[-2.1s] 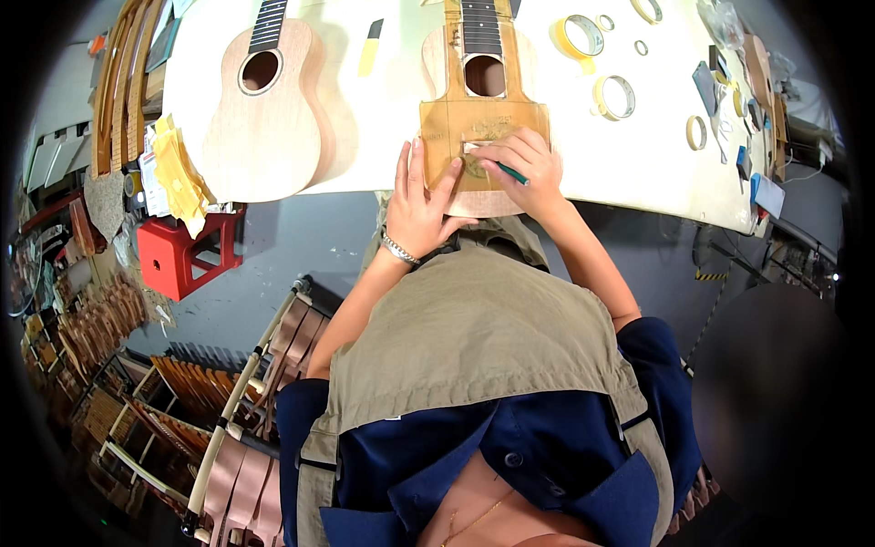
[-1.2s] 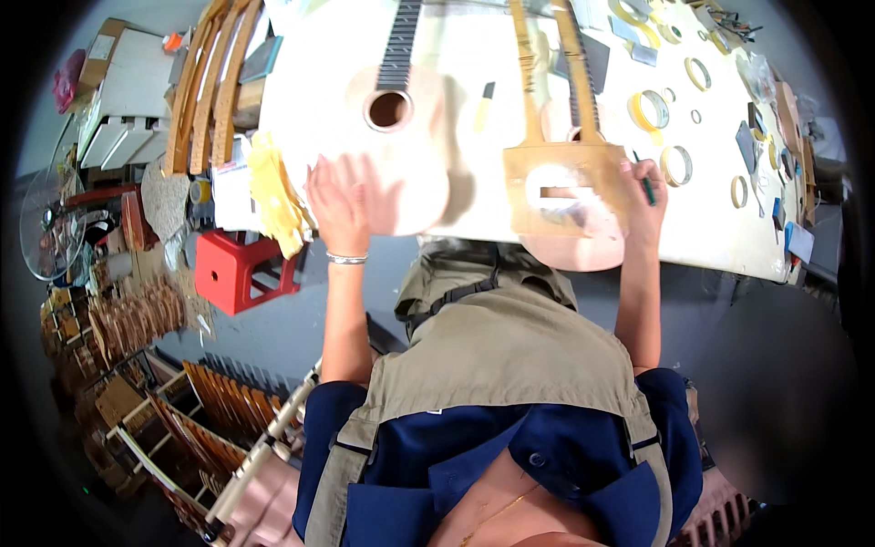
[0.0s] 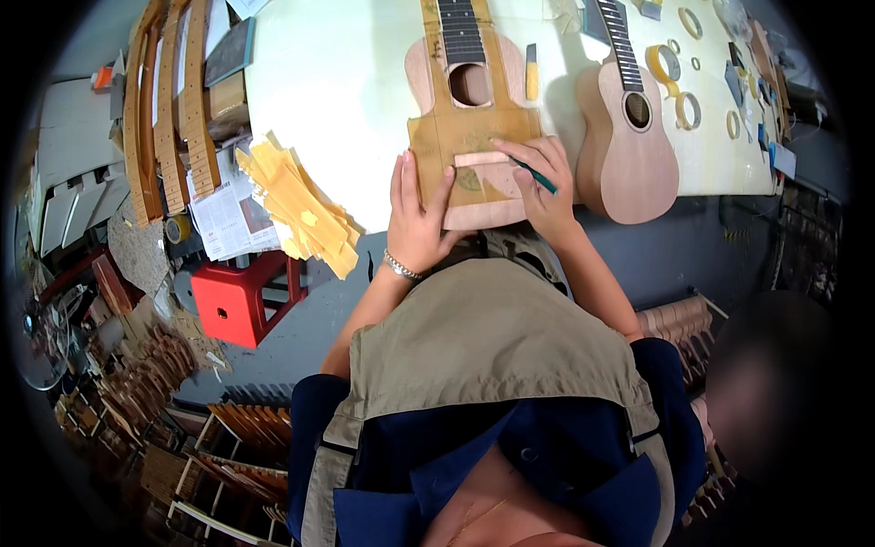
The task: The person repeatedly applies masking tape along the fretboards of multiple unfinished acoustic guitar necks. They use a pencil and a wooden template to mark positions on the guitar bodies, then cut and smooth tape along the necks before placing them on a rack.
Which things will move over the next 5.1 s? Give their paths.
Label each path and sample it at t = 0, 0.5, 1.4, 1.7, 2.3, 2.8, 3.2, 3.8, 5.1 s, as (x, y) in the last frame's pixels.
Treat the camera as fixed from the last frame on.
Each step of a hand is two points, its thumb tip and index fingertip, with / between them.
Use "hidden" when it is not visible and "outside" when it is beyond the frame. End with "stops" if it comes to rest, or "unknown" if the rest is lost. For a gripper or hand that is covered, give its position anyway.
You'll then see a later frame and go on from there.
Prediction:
forked wooden template: (473, 120) (474, 122) (718, 177) (693, 156) (702, 154) stops
green pencil: (533, 174) (503, 152) (745, 219) (714, 167) (710, 142) stops
cream masking tape roll: (688, 111) (688, 111) (688, 111) (688, 111) (690, 107) (712, 154) (703, 179) (685, 170) (672, 165)
yellow-handled blade: (530, 71) (530, 71) (530, 71) (530, 71) (530, 71) (530, 71) (530, 71) (530, 71) (643, 193)
left hand: (467, 227)/(452, 168) (469, 228)/(451, 170) (494, 201)/(436, 148) (618, 193)/(600, 142) (650, 188)/(653, 150) (682, 171)/(672, 167) (662, 185)/(654, 184) (611, 175)/(608, 178) (638, 180)/(628, 179)
right hand: (506, 168)/(502, 149) (493, 157)/(497, 156) (738, 207)/(741, 221) (704, 169)/(706, 161) (700, 107)/(689, 99) (704, 166)/(712, 135) (714, 197)/(719, 176) (659, 165)/(668, 144) (655, 165)/(656, 154)

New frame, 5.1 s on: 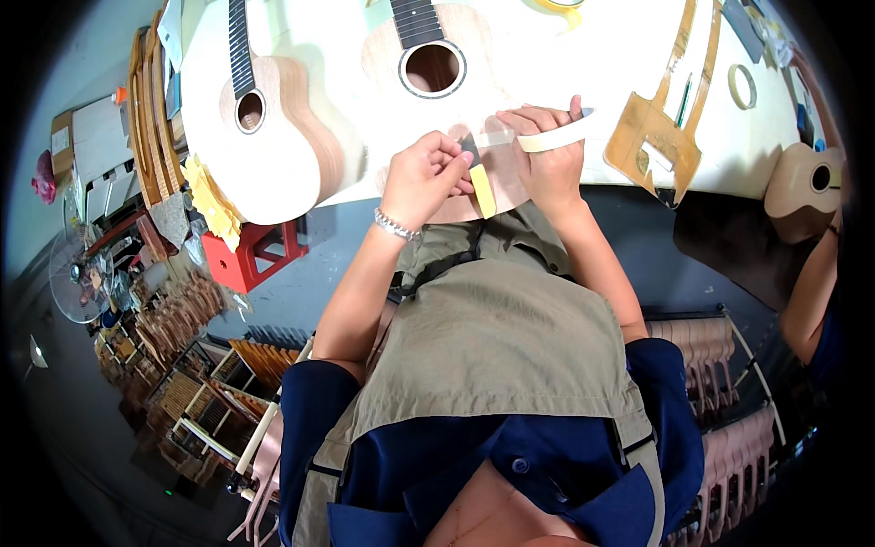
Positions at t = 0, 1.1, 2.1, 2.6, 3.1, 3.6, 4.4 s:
unfinished wooden ukulele: (250, 111) (250, 111) (250, 111) (250, 111) (250, 111) (250, 111) (223, 130)
cream masking tape roll: (556, 130) (313, 165) (349, 142) (352, 140) (353, 138) (389, 215) (615, 33)
yellow-handled blade: (477, 175) hidden hidden (239, 155) (304, 182) (308, 180) hidden
left hand: (468, 158)/(460, 157) (249, 155)/(244, 151) (275, 169)/(266, 170) (244, 166)/(234, 158) (283, 168)/(284, 168) (283, 158)/(283, 157) (242, 53)/(228, 23)
right hand: (524, 133)/(506, 116) (291, 171)/(299, 126) (337, 139)/(299, 117) (337, 137)/(304, 118) (334, 139)/(308, 124) (340, 163)/(345, 127) outside

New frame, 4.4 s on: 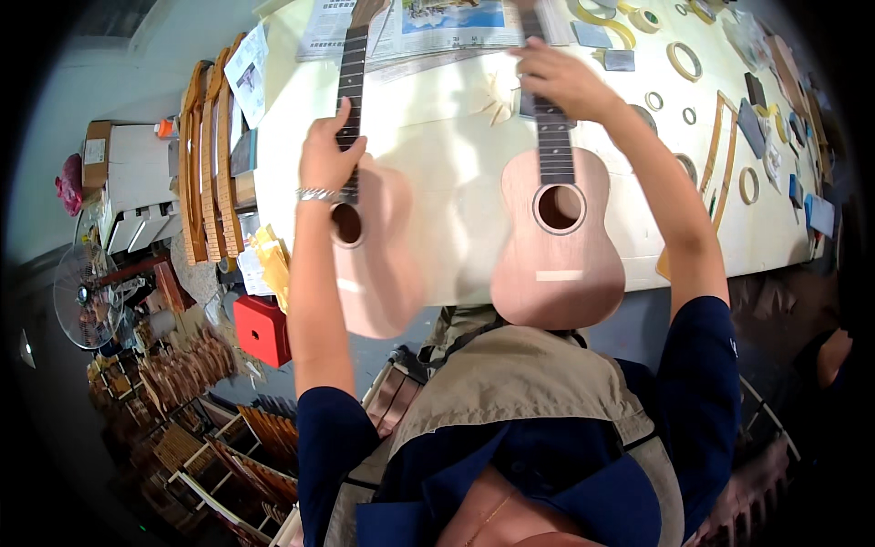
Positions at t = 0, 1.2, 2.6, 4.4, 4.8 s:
unfinished wooden ukulele: (558, 206) (445, 55) stops
unfinished wooden ukulele: (346, 223) (343, 147) (351, 143) stops
yellow-handled blade: hidden (320, 207) hidden (505, 229) (477, 252)
yellow masking tape roll: hidden (600, 182) (587, 267) (576, 262) (564, 272)
left hand: (361, 142)/(346, 102) (503, 234)/(508, 205) (367, 152)/(360, 116) (508, 233)/(513, 200) (488, 253)/(494, 225)
right hand: (553, 82)/(538, 78) (589, 188)/(618, 166) (567, 249)/(625, 252) (546, 234)/(560, 218) (536, 254)/(575, 244)

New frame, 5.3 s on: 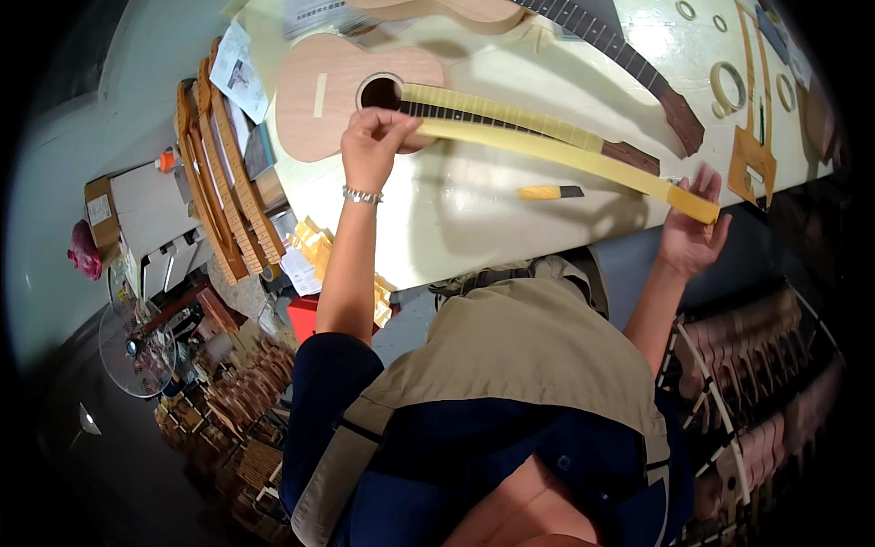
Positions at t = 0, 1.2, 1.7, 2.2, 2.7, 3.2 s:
yellow-handled blade: (550, 191) (550, 191) (552, 200) (584, 161) (605, 100) hidden
yellow masking tape roll: (692, 204) (661, 183) (655, 184) (652, 183) (695, 183) (708, 145)
left hand: (414, 121)/(407, 120) (459, 154)/(422, 95) (546, 198)/(542, 186) (581, 164)/(576, 126) (585, 114)/(580, 82) (608, 81)/(607, 81)
right hand: (704, 204)/(720, 180) (631, 161)/(690, 155) (620, 161)/(660, 145) (614, 162)/(646, 141) (658, 163)/(678, 148) (715, 155)/(719, 131)

